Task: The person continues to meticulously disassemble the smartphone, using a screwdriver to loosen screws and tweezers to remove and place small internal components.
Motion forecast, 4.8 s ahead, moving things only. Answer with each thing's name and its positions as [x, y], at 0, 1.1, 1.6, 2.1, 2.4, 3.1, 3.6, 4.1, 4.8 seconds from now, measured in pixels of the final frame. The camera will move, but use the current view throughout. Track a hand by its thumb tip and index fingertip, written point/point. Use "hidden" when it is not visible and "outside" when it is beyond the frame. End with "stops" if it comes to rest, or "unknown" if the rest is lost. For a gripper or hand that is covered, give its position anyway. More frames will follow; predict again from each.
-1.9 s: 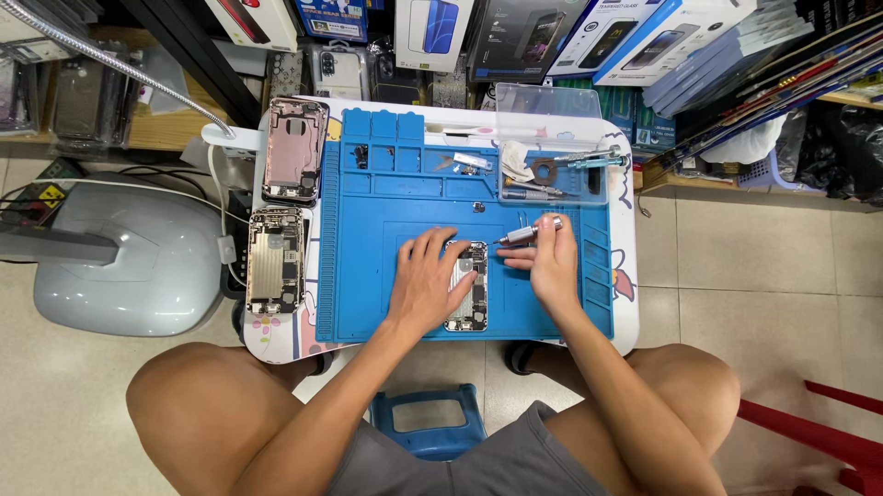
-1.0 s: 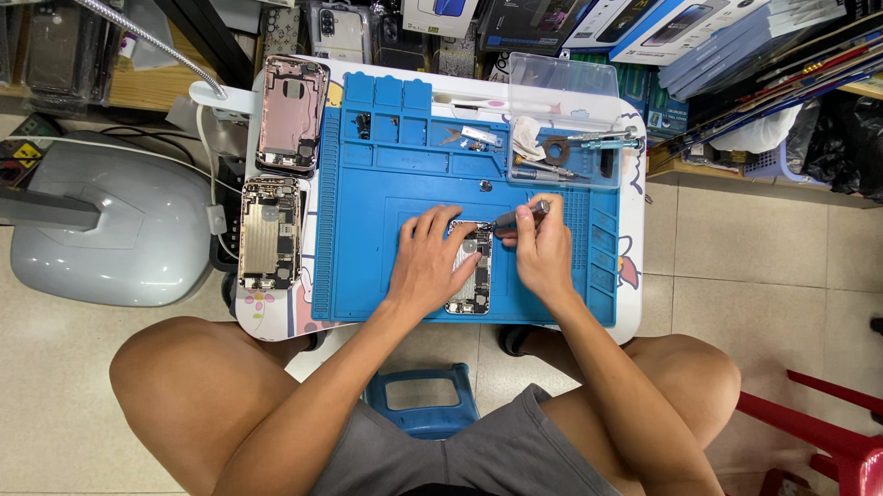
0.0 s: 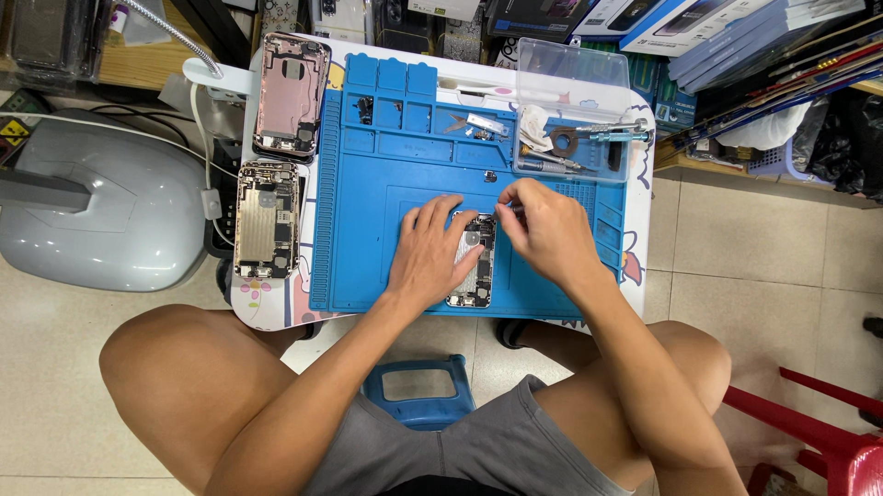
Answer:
right hand: [500, 205]/[506, 205] [504, 223]/[506, 217] [504, 206]/[500, 201] [510, 206]/[501, 200] [509, 204]/[501, 200] [503, 218]/[503, 197] stops

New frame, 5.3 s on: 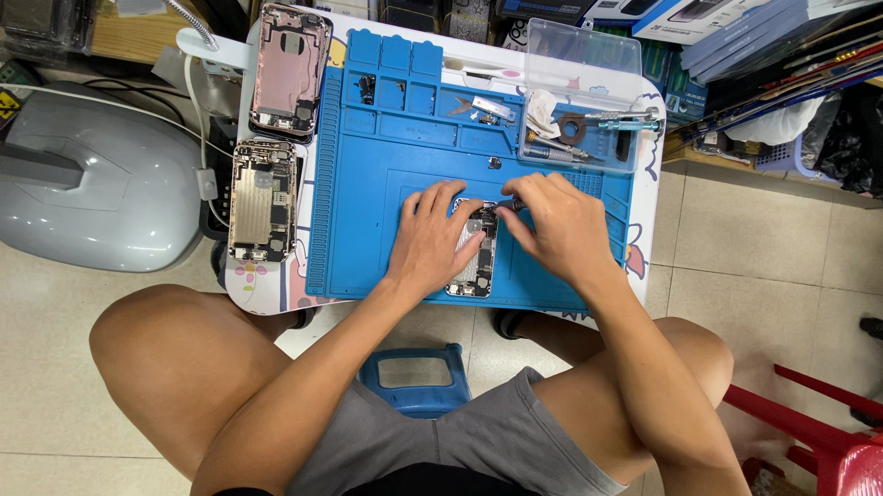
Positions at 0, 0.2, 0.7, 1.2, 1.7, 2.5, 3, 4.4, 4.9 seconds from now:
thick gray precision screwdriver: [512, 205] [508, 206] [510, 206] [598, 159] [628, 146] stops
right hand: [505, 209]/[507, 194] [511, 215]/[504, 201] [509, 216]/[504, 206] [575, 151]/[587, 146] [616, 150]/[622, 135] [620, 154]/[627, 142] [533, 210]/[545, 212] [530, 213]/[529, 205] [511, 220]/[510, 215]

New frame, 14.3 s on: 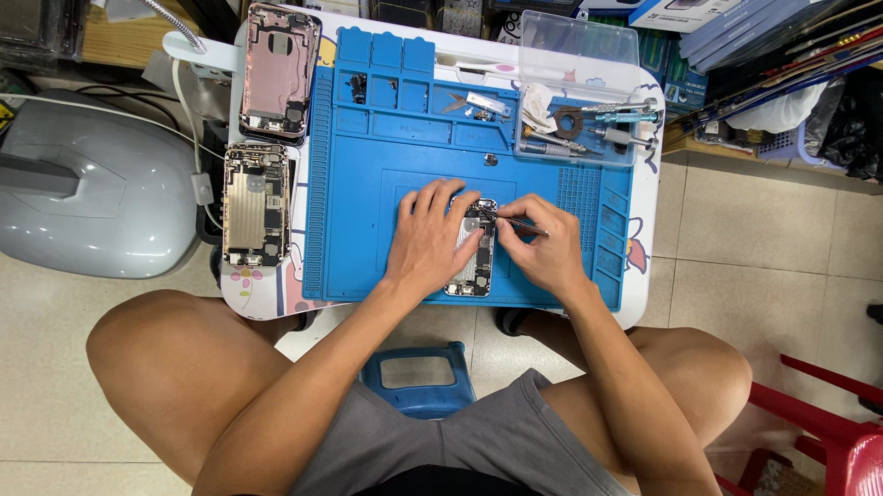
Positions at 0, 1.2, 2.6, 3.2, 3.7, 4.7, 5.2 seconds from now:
curved metal tweezers: [517, 223] [509, 187] [540, 208] [530, 192] [514, 186] [514, 183] [510, 175]
right hand: [498, 218]/[498, 216] [491, 182]/[491, 180] [523, 200]/[521, 195] [510, 185]/[511, 181] [497, 179]/[495, 176] [497, 175]/[495, 173] [491, 169]/[490, 165]

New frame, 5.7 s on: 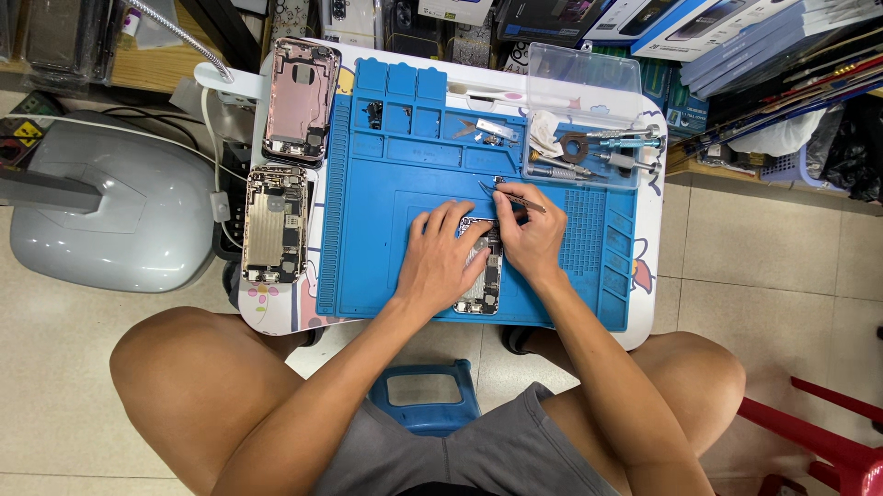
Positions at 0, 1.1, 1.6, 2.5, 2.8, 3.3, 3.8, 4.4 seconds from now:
curved metal tweezers: [515, 197] [513, 197] [522, 205] [543, 216] [545, 223] stops
slim silver precision screwdriver: hidden hidden hidden [626, 134] [626, 134] [621, 133] [638, 124] [603, 182]
right hand: [498, 192]/[497, 189] [497, 191]/[496, 188] [505, 196]/[505, 192] [541, 223]/[541, 210] [616, 165]/[610, 160] [656, 128]/[652, 129] [679, 105]/[675, 115] [622, 191]/[619, 187]

